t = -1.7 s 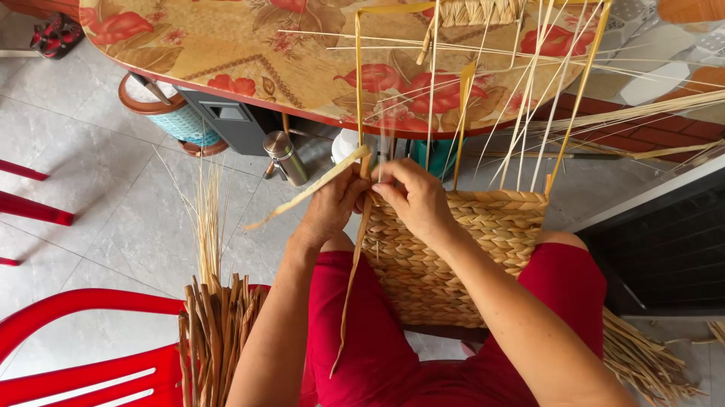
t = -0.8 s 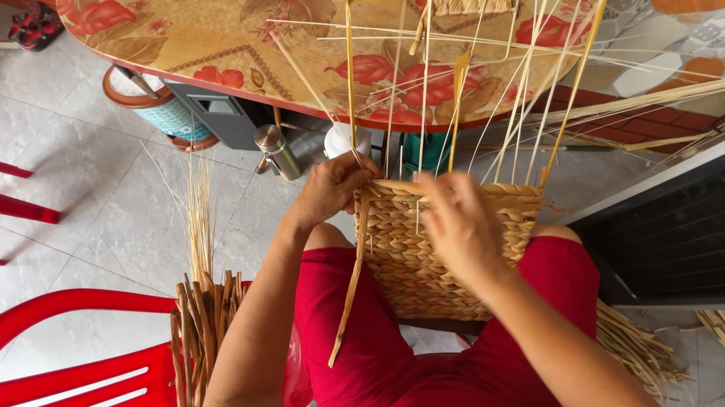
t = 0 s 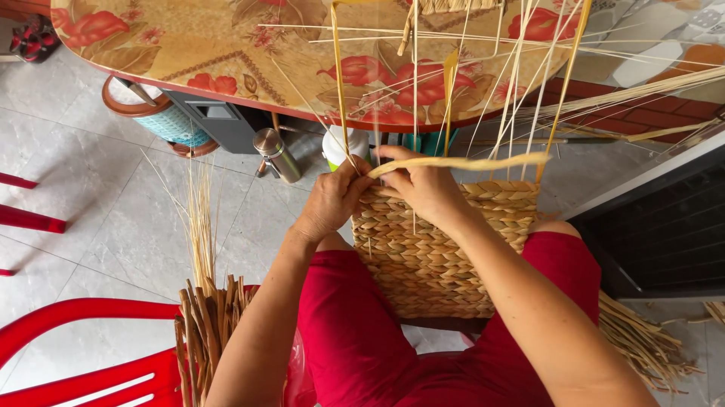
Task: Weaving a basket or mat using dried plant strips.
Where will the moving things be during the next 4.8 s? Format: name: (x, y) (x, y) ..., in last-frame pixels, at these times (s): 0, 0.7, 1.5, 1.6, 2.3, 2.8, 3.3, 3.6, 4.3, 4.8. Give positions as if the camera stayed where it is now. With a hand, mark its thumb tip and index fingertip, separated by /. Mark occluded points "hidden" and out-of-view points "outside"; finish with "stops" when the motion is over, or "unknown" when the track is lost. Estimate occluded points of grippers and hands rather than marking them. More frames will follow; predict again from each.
pale dried plant strip: (464, 198) (460, 201) (459, 196) (458, 198) (449, 202) (424, 221) (444, 240) (441, 233) (487, 149) (390, 296)
tan dried plant strip: (459, 163) (404, 266) (447, 241) (447, 237) (536, 201) (533, 162) (485, 180) (481, 188) (474, 195) (439, 146)
left hand: (369, 178)/(368, 175) (370, 180)/(372, 177) (389, 175)/(393, 174) (383, 171)/(387, 174) (401, 192)/(397, 187) (379, 174)/(380, 173) (397, 178)/(403, 177) (373, 167)/(366, 152) (396, 176)/(396, 179) (407, 167)/(408, 170)
right hand: (386, 173)/(377, 159) (389, 178)/(385, 159) (427, 196)/(436, 190) (431, 195)/(444, 196) (434, 187)/(439, 183) (399, 181)/(397, 176) (455, 191)/(456, 178) (459, 202)/(461, 192) (428, 181)/(425, 166) (416, 198)/(414, 188)

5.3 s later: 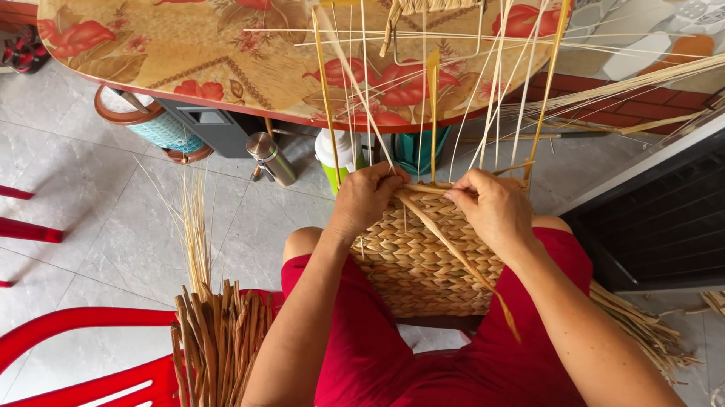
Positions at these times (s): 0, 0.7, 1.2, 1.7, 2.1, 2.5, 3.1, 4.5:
pale dried plant strip: (453, 190) (481, 187) (442, 211) (440, 256) (466, 230) (502, 203) (453, 211) (475, 197)
tan dried plant strip: (462, 258) (475, 216) (513, 174) (473, 183) (466, 190) (509, 210) (468, 185) (479, 235)
left hand: (401, 178)/(404, 176) (401, 183)/(403, 182) (403, 182)/(399, 179) (419, 187)/(418, 176) (393, 166)/(393, 153) (431, 199)/(426, 176) (422, 174)/(421, 172) (254, 342)/(231, 339)
right hand: (449, 191)/(459, 192) (447, 215)/(448, 213) (416, 177)/(416, 166) (451, 186)/(458, 168) (458, 194)/(469, 192) (451, 196)/(448, 190) (444, 171)/(438, 148) (484, 200)/(482, 195)

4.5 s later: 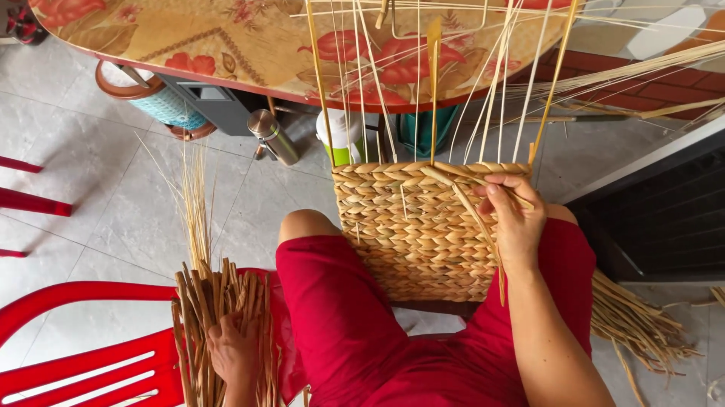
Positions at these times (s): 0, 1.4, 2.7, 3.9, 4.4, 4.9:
long dried plant strip: hidden hidden (367, 248) (380, 233) (457, 198) (510, 210)
thin crooked dried plant strip: hidden hidden (356, 255) (407, 242) (372, 281) (387, 272)
left hand: (256, 322)/(234, 318) (237, 305)/(232, 309) (441, 169)/(456, 168) (431, 174)/(444, 175) (452, 208)/(431, 182) (440, 213)/(447, 207)
right hand: (490, 185)/(489, 178) (489, 186)/(487, 182) (451, 172)/(454, 149) (499, 155)/(492, 146) (570, 145)/(556, 148) unknown

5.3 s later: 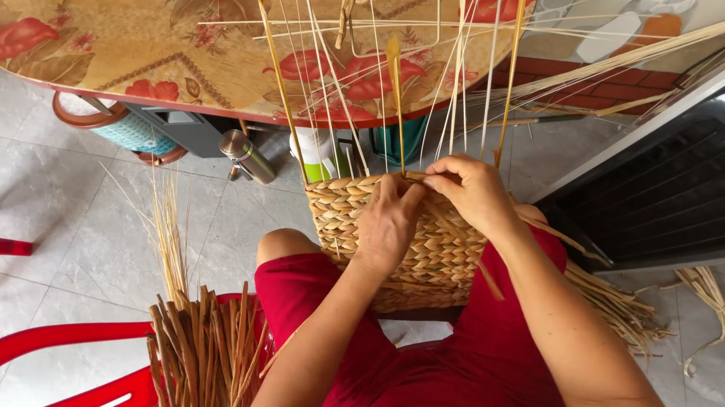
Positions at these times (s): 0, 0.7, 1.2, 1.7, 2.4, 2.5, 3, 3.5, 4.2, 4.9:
tan dried plant strip: (462, 240) (468, 237) (462, 235) (451, 219) (458, 166) (442, 78) (462, 172) hidden hidden hidden
long dried plant strip: (527, 220) (539, 227) (543, 229) (536, 226) (533, 236) (528, 234) (503, 227) (502, 186) (543, 147) (533, 193)
left hand: (414, 204)/(419, 189) (397, 162)/(398, 172) (393, 157)/(395, 186) (391, 175)/(397, 158) (409, 173)/(406, 170) (410, 170)/(406, 164) (417, 159)/(423, 159) (432, 174)/(431, 169) (421, 167)/(419, 163) (432, 159)/(429, 163)
right hand: (429, 181)/(428, 176) (416, 172)/(421, 172) (413, 167)/(413, 166) (432, 203)/(444, 196) (425, 159)/(420, 150) (422, 166)/(419, 165) (462, 176)/(475, 171) (458, 180)/(455, 172) (446, 175)/(444, 167) (465, 189)/(459, 183)

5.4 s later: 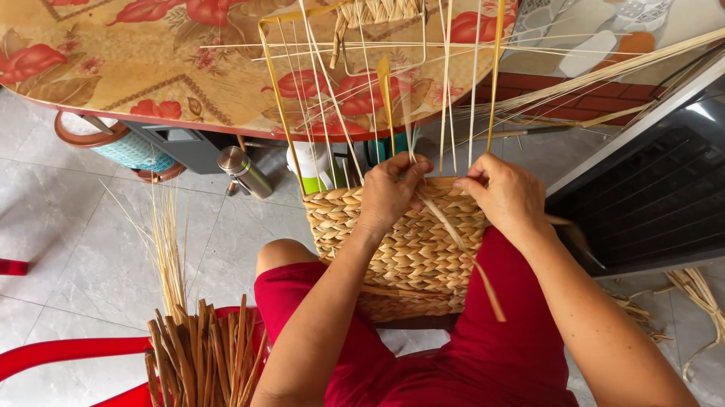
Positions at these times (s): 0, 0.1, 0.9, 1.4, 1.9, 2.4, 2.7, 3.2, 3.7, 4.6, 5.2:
long dried plant strip: (527, 209) (511, 199) (492, 210) (490, 246) (510, 265) (509, 242) (513, 190) (525, 120) (529, 178) (508, 199) (488, 199)
left hand: (424, 168)/(428, 168) (414, 163)/(407, 153) (435, 171)/(428, 175) (434, 170)/(432, 163) (429, 162)/(433, 157) (440, 169)/(437, 158) (460, 176)/(450, 176) (454, 177)/(442, 176) (454, 165)/(447, 167) (441, 176)/(442, 158) (464, 173)/(454, 171)
right hand: (457, 184)/(474, 183) (457, 185)/(479, 184) (464, 174)/(454, 159) (449, 181)/(451, 169) (479, 179)/(494, 182) (455, 217)/(468, 196) (486, 176)/(490, 169) (462, 156)/(459, 139) (507, 183)/(492, 182) (480, 201)/(474, 187) (474, 171)/(471, 157)

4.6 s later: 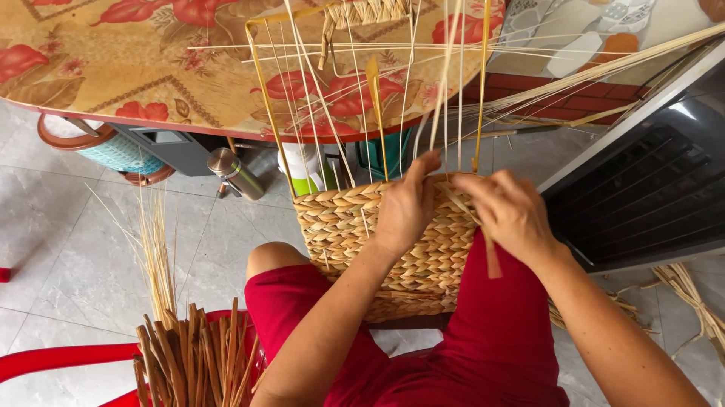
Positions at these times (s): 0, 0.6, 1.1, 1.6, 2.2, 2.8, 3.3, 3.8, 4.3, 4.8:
long dried plant strip: (498, 198) (479, 199) (468, 202) (475, 196) (475, 195) (472, 194) (472, 194) (471, 193) (473, 192) hidden
thin crooked dried plant strip: (374, 294) (374, 294) (374, 294) (374, 294) (319, 324) hidden hidden hidden (295, 252) (385, 246)
brown dried plant strip: hidden hidden hidden hidden hidden hidden hidden hidden (266, 230) (382, 234)
left hand: (433, 175)/(433, 158) (455, 173)/(446, 171) (457, 169)/(457, 168) (421, 196)/(422, 183) (357, 299)/(351, 295) unknown
right hand: (471, 200)/(465, 186) (465, 171)/(462, 157) (482, 173)/(491, 167) (482, 174)/(482, 176) (482, 174)/(480, 176) (480, 175)/(478, 178) (479, 175)/(477, 178) (480, 174)/(479, 178) (481, 176)/(480, 179) (444, 211)/(431, 212)

